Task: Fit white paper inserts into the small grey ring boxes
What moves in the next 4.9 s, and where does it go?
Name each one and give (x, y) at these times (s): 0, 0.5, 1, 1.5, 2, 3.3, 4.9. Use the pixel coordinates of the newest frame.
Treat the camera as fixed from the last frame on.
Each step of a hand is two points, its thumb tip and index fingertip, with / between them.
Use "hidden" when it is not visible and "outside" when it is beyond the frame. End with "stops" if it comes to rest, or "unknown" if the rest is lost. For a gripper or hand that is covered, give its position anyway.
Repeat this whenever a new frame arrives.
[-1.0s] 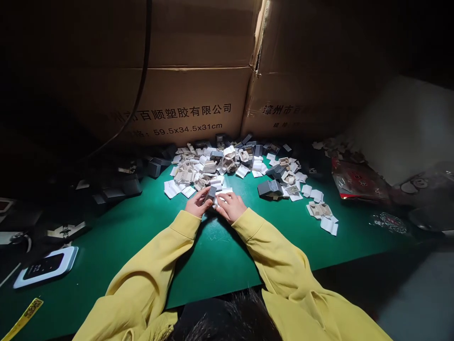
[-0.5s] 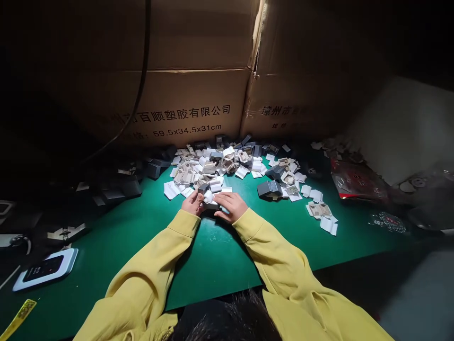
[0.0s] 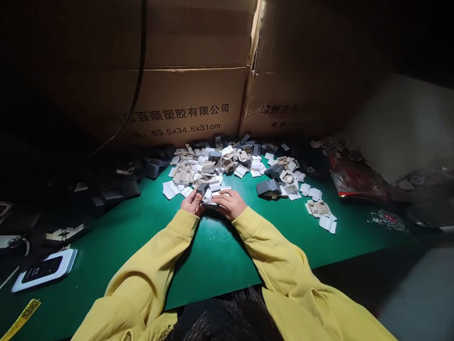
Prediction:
grey ring box: (205, 197) (207, 193) (211, 195) (212, 195) (213, 195) (212, 196) (217, 196)
white paper insert: (208, 196) (214, 198) (217, 200) (218, 201) (220, 205) hidden hidden
left hand: (202, 193)/(204, 187) (207, 196)/(206, 186) (212, 198)/(212, 188) unknown
right hand: (216, 208)/(211, 203) (214, 204)/(214, 197) (216, 205)/(215, 199) (214, 206)/(213, 196) (215, 208)/(213, 206) (207, 210)/(208, 209) (217, 202)/(220, 198)

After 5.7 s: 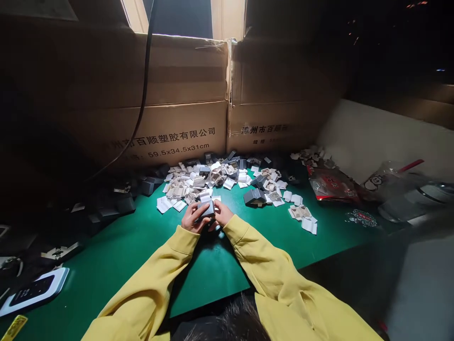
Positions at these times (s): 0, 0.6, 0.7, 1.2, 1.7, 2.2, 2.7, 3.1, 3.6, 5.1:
grey ring box: (206, 207) (270, 187) (269, 187) (263, 181) stops
grey ring box: (125, 204) (125, 204) (125, 204) (125, 204) (125, 204) (125, 202) (156, 203) (193, 204) (201, 204) (207, 205)
left hand: (210, 218)/(209, 207) (273, 197)/(275, 188) (274, 193)/(277, 184) (246, 204)/(247, 195) (119, 206)/(119, 214) (140, 198)/(118, 202) (148, 206)/(163, 205) (189, 202)/(198, 206) (193, 204)/(205, 206) (203, 205)/(208, 213)
right hand: (204, 210)/(203, 208) (276, 192)/(278, 190) (281, 193)/(282, 190) (255, 200)/(254, 202) (225, 207)/(232, 214) (215, 203)/(219, 208) (215, 193)/(217, 201) (209, 192)/(213, 194) (218, 199)/(221, 202) (208, 213)/(202, 214)

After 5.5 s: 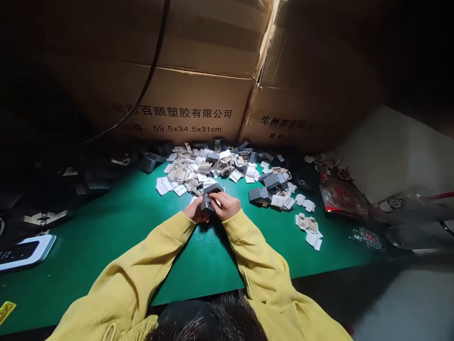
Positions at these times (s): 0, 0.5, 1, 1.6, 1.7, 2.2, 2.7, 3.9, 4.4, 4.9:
grey ring box: (210, 197) (210, 198) (209, 198) (191, 185) (179, 181) (182, 185) (198, 189) (206, 198) stops
white paper insert: hidden hidden hidden (191, 189) (178, 185) (181, 185) (197, 192) hidden hidden hidden
white paper insert: hidden hidden hidden (218, 192) (218, 192) (208, 196) (218, 187) (212, 201) stops
right hand: (210, 198)/(206, 195) (207, 199)/(210, 197) (206, 198)/(210, 196) (219, 191)/(214, 190) (216, 193)/(212, 194) (199, 205)/(203, 199) (222, 190)/(219, 184) (215, 191)/(210, 192) stops

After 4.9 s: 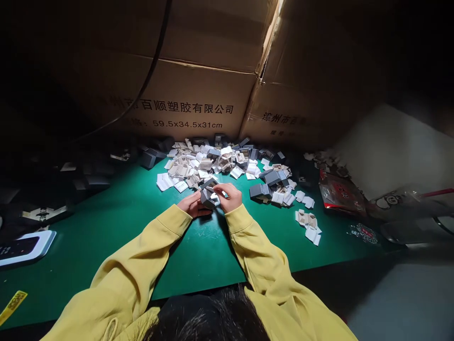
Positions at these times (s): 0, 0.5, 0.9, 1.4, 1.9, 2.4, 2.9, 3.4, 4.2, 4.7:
grey ring box: (208, 193) (208, 193) (209, 196) (211, 199) (204, 205) (176, 187) (169, 187) (193, 199) (187, 195) (189, 197)
white paper insert: (214, 196) (214, 197) (216, 198) (215, 201) (204, 213) (199, 209) (194, 206) (189, 202) (186, 197) (188, 200)
white paper insert: hidden hidden hidden hidden hidden (209, 180) (198, 176) (213, 190) (206, 187) (207, 190)
left hand: (203, 192)/(211, 190) (204, 194)/(210, 189) (205, 195)/(210, 197) (207, 200)/(212, 196) (209, 200)/(212, 198) (177, 178)/(183, 178) (167, 177)/(175, 176) (196, 190)/(202, 192) (189, 183)/(195, 186) (192, 187)/(199, 189)
right hand: (216, 188)/(211, 190) (215, 190)/(211, 191) (217, 187)/(215, 188) (218, 189)/(216, 187) (209, 196)/(204, 193) (207, 189)/(203, 187) (195, 179)/(194, 180) (211, 193)/(211, 190) (210, 192)/(212, 181) (208, 197)/(208, 186)

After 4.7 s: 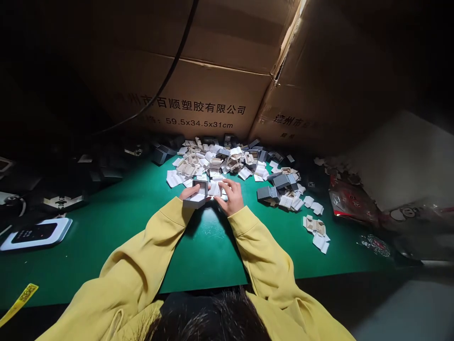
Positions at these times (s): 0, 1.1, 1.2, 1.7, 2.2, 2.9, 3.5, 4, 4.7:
grey ring box: (197, 194) (195, 195) (195, 195) (202, 189) (208, 191) (209, 191) (206, 190) (206, 188) (211, 188)
white paper insert: (215, 189) (214, 192) (214, 192) (222, 182) (220, 184) (216, 193) (210, 191) (208, 189) (213, 192)
right hand: (215, 195)/(216, 185) (212, 198)/(211, 184) (212, 198)/(211, 185) (222, 190)/(224, 181) (216, 192)/(219, 183) (212, 201)/(211, 193) (205, 205)/(210, 191) (212, 202)/(208, 193) (211, 197)/(212, 191)

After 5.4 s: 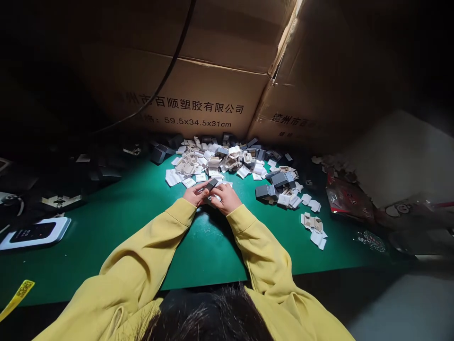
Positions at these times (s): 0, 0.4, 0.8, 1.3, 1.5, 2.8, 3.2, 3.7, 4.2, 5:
white paper insert: (215, 198) (213, 196) (210, 194) (207, 191) (206, 190) (213, 196) (213, 195) (213, 195) hidden hidden
right hand: (209, 199)/(208, 195) (208, 200)/(209, 198) (209, 198)/(207, 198) (205, 200)/(202, 192) (206, 200)/(201, 192) (213, 189)/(216, 193) (215, 189)/(217, 194) (213, 190)/(216, 196) (215, 191)/(216, 186) (213, 193)/(215, 194)

